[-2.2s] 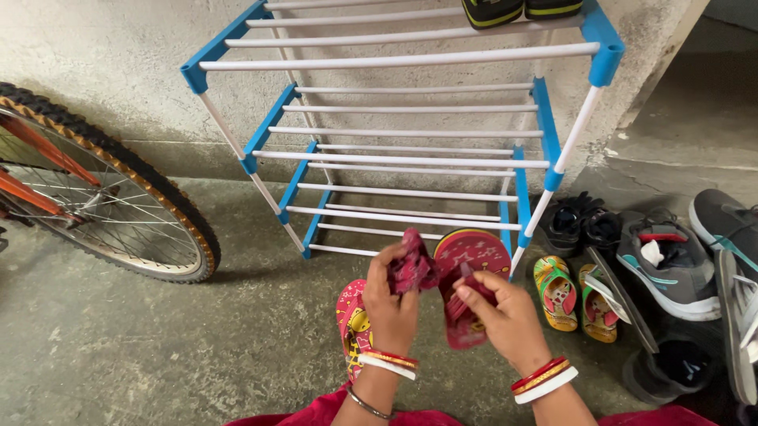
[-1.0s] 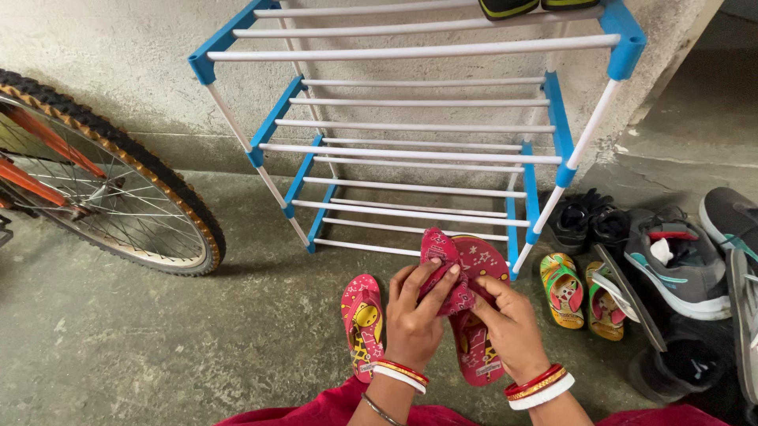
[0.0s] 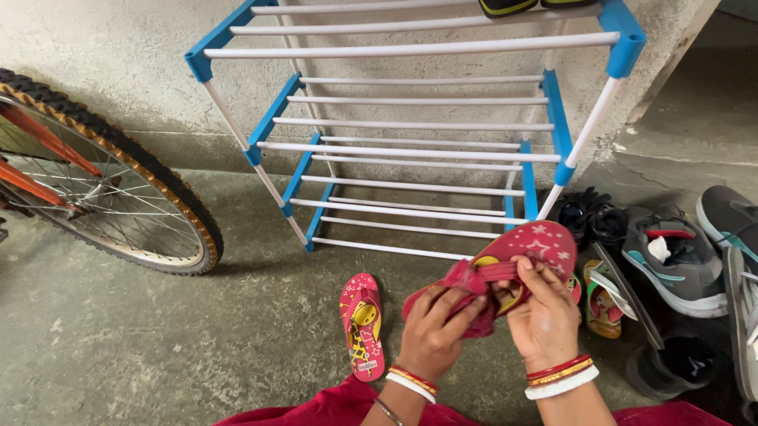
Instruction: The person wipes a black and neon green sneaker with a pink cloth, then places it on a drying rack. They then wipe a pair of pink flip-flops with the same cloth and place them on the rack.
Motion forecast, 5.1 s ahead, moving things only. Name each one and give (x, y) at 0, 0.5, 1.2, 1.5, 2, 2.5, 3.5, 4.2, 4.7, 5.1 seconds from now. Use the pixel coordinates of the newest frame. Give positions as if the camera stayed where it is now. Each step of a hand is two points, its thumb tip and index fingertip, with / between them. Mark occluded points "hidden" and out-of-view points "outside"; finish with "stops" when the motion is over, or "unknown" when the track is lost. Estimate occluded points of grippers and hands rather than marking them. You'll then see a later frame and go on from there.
pink flip-flop with giraffe print: (503, 272) (515, 269) (497, 273) (507, 270) (497, 274) (492, 274) (493, 270) (496, 274) (493, 264) (488, 271)
pink cloth: (464, 296) (448, 288) (456, 294) (423, 289) (443, 294) (452, 291) (455, 280) (447, 293) (461, 287) (414, 273)
left hand: (456, 319)/(480, 300) (439, 321)/(453, 291) (442, 315)/(457, 282) (415, 310)/(422, 273) (433, 316)/(447, 284) (439, 314)/(456, 282) (440, 310)/(457, 272) (438, 314)/(444, 277) (448, 314)/(461, 275) (416, 295)/(398, 260)
right hand: (529, 264)/(525, 259) (541, 260)/(535, 256) (495, 278)/(485, 272) (527, 266)/(515, 256) (508, 271)/(493, 265) (499, 280)/(479, 268) (496, 284)/(483, 272) (508, 279)/(494, 268) (497, 275)/(483, 267) (499, 268)/(485, 265)

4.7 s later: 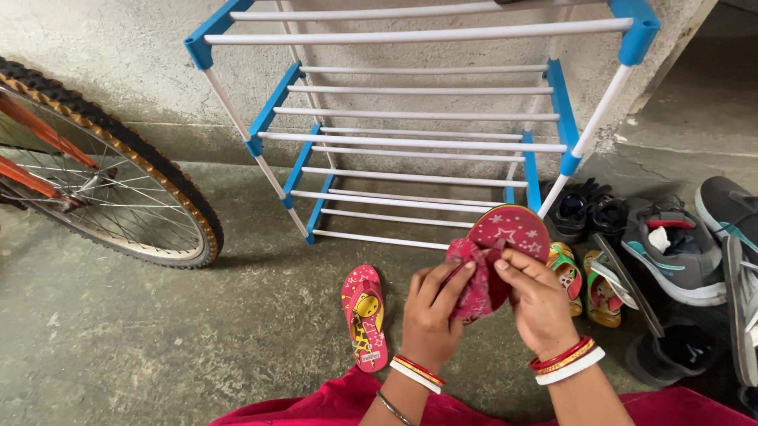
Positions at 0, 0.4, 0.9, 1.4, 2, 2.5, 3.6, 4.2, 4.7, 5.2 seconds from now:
pink flip-flop with giraffe print: (500, 256) (495, 263) (490, 244) (464, 250) (426, 258) (419, 277) (427, 290) (399, 276) (384, 270) (384, 273)
pink cloth: (469, 278) (421, 264) (478, 271) (454, 285) (416, 278) (458, 257) (474, 259) (468, 285) (475, 285) (467, 290)
left hand: (456, 305)/(470, 266) (422, 286)/(405, 251) (454, 303)/(443, 261) (415, 267)/(439, 263) (398, 273)/(405, 256) (393, 271)/(396, 263) (410, 285)/(413, 277) (364, 277)/(369, 265) (341, 277)/(350, 265) (340, 276)/(350, 265)
right hand: (504, 266)/(490, 258) (506, 259)/(492, 256) (482, 279)/(475, 250) (474, 291)/(459, 266) (444, 307)/(415, 273) (481, 279)/(454, 252) (485, 284)/(468, 246) (483, 303)/(462, 270) (488, 304)/(470, 270) (486, 310)/(464, 276)

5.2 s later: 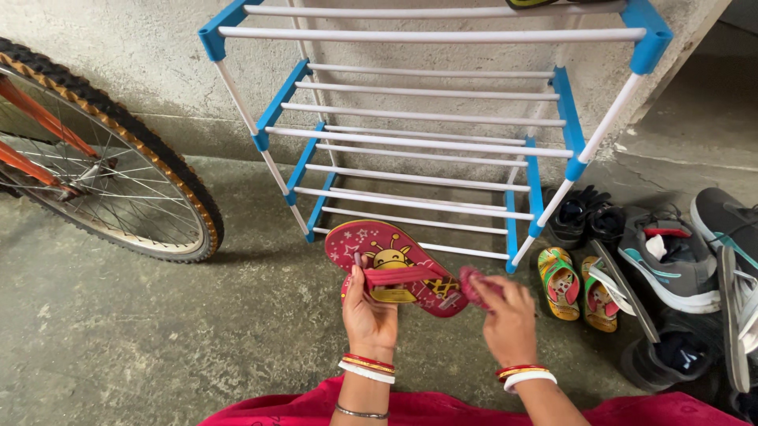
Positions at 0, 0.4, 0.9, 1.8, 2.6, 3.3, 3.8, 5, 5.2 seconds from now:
pink flip-flop with giraffe print: (394, 267) (435, 264) (418, 277) (408, 261) (411, 265) (409, 262) (410, 259) (447, 289) (435, 283)
pink cloth: (476, 286) (437, 286) (470, 266) (436, 299) (468, 291) (489, 268) (509, 271) (483, 266) (506, 254)
left hand: (351, 270)/(361, 259) (418, 285)/(423, 266) (403, 271)/(407, 251) (357, 276)/(396, 251) (333, 282)/(377, 246) (329, 279)/(377, 242) (351, 275)/(382, 249) (440, 297)/(438, 277) (449, 308)/(447, 285)
right hand: (495, 307)/(474, 273) (452, 309)/(431, 277) (484, 299)/(469, 258) (457, 319)/(429, 297) (497, 310)/(466, 287) (497, 301)/(489, 265) (512, 299)/(511, 260) (493, 289)/(486, 263) (517, 281)/(504, 248)

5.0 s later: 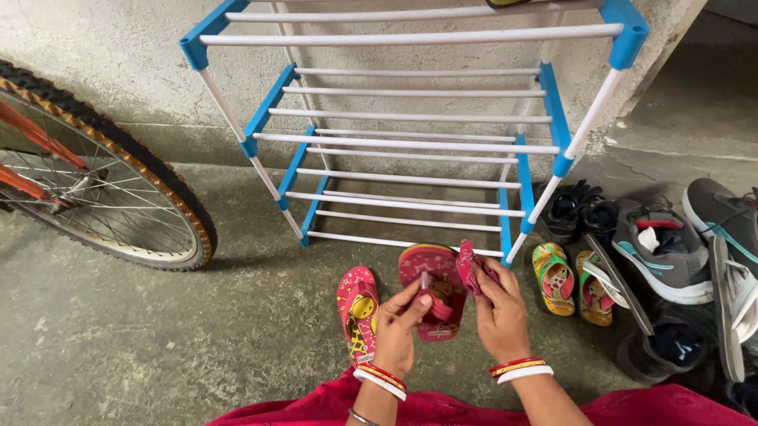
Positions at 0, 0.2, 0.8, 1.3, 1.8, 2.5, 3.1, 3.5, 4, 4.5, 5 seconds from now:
pink flip-flop with giraffe print: (436, 291) (424, 286) (435, 295) (438, 297) (425, 288) (429, 279) (405, 292) (383, 277) (393, 274) (393, 267) (411, 283)
pink cloth: (470, 267) (493, 255) (492, 268) (471, 275) (458, 275) (432, 298) (454, 275) (412, 311) (431, 298) (428, 287) (454, 271)
left hand: (429, 299)/(428, 279) (439, 310)/(436, 287) (451, 318)/(451, 295) (431, 303)/(428, 284) (401, 292)/(401, 273) (412, 292)/(416, 271) (391, 279)/(397, 263) (340, 278)/(371, 254) (330, 282)/(376, 253) (332, 280)/(378, 249) (358, 278)/(395, 256)
right hand: (481, 290)/(474, 264) (504, 281)/(490, 248) (512, 288)/(492, 256) (480, 302)/(472, 272) (474, 301)/(466, 272) (451, 315)/(424, 290) (465, 300)/(454, 266) (443, 333)/(412, 314) (456, 324)/(434, 300) (454, 319)/(433, 287) (464, 301)/(456, 265)

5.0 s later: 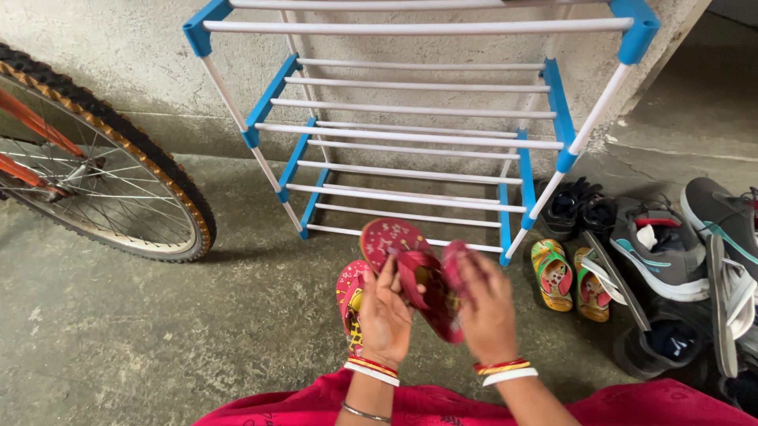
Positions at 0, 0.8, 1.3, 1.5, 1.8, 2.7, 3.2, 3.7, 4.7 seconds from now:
pink flip-flop with giraffe print: (415, 277) (420, 277) (437, 289) (423, 282) (433, 308) (425, 304) (427, 300) (433, 286) (486, 266)
pink cloth: (457, 266) (454, 284) (456, 279) (472, 281) (455, 270) (490, 266) (503, 262) (437, 295) (486, 303)
left hand: (362, 271)/(398, 250) (361, 274)/(404, 254) (391, 276)/(427, 266) (387, 278)/(410, 263) (443, 307)/(442, 286) (442, 321)/(453, 301) (432, 303)/(434, 284) (425, 287)/(431, 278) (477, 308)/(478, 271)
right hand: (466, 296)/(460, 260) (473, 307)/(455, 279) (477, 301)/(458, 271) (492, 300)/(472, 271) (478, 295)/(453, 264) (510, 289)/(486, 260) (521, 285)/(507, 256) (439, 313)/(440, 284) (495, 275)/(486, 266)

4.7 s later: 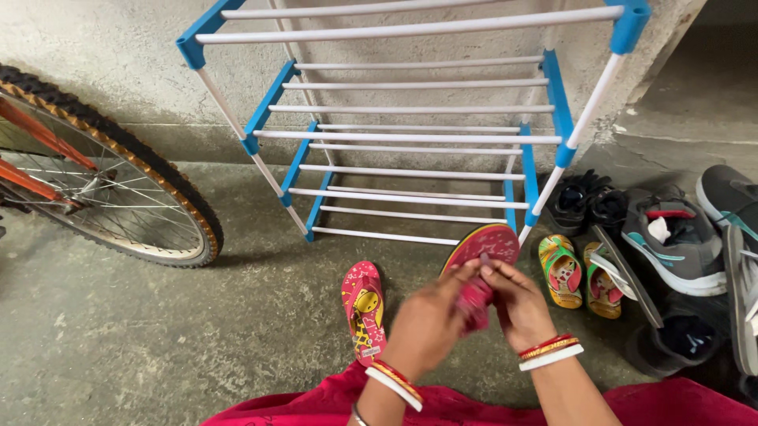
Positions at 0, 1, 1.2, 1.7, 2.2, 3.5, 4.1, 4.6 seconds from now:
pink flip-flop with giraffe print: (480, 263) (520, 258) (508, 259) (488, 264) (475, 279) (509, 263) (492, 248) (469, 216)
pink cloth: (474, 301) (437, 290) (434, 272) (417, 265) (454, 281) (428, 294) (422, 286) (410, 270)
left hand: (465, 306)/(466, 268) (422, 304)/(421, 278) (429, 279)/(412, 259) (404, 282)/(405, 255) (441, 295)/(448, 268) (425, 303)/(421, 276) (465, 263)/(464, 241) (450, 214)/(438, 195)
right hand: (489, 272)/(479, 263) (576, 247)/(570, 244) (560, 254)/(553, 250) (534, 263)/(521, 262) (522, 270)/(507, 268) (523, 261)/(520, 254) (495, 251)/(485, 238) (488, 250)/(501, 227)

